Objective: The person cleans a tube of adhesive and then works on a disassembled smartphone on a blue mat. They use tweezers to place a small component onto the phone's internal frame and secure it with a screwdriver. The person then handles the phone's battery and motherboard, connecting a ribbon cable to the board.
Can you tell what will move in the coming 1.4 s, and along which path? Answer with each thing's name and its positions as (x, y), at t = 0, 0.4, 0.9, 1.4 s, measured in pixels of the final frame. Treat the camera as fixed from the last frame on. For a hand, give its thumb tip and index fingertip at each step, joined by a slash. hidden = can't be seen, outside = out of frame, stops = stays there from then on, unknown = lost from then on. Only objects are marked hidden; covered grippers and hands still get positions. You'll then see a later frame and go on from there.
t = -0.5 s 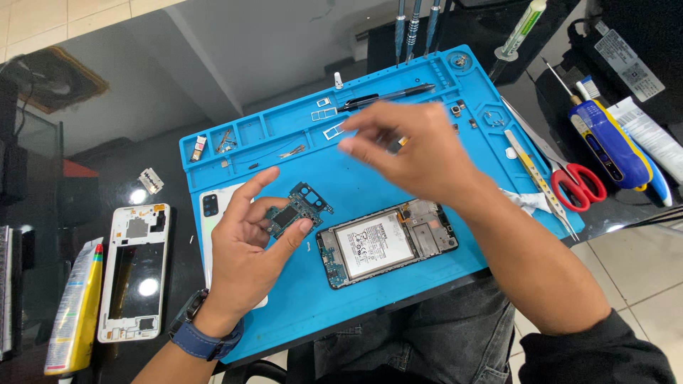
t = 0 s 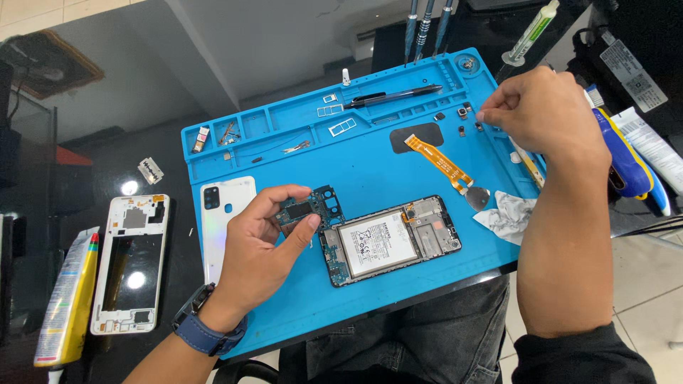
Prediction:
tiny black camera module: (462, 131) (461, 128) (418, 146) (354, 173)
right hand: (479, 115)/(486, 118) (465, 134)/(462, 126) (461, 129)/(464, 129) (374, 166)/(365, 166)

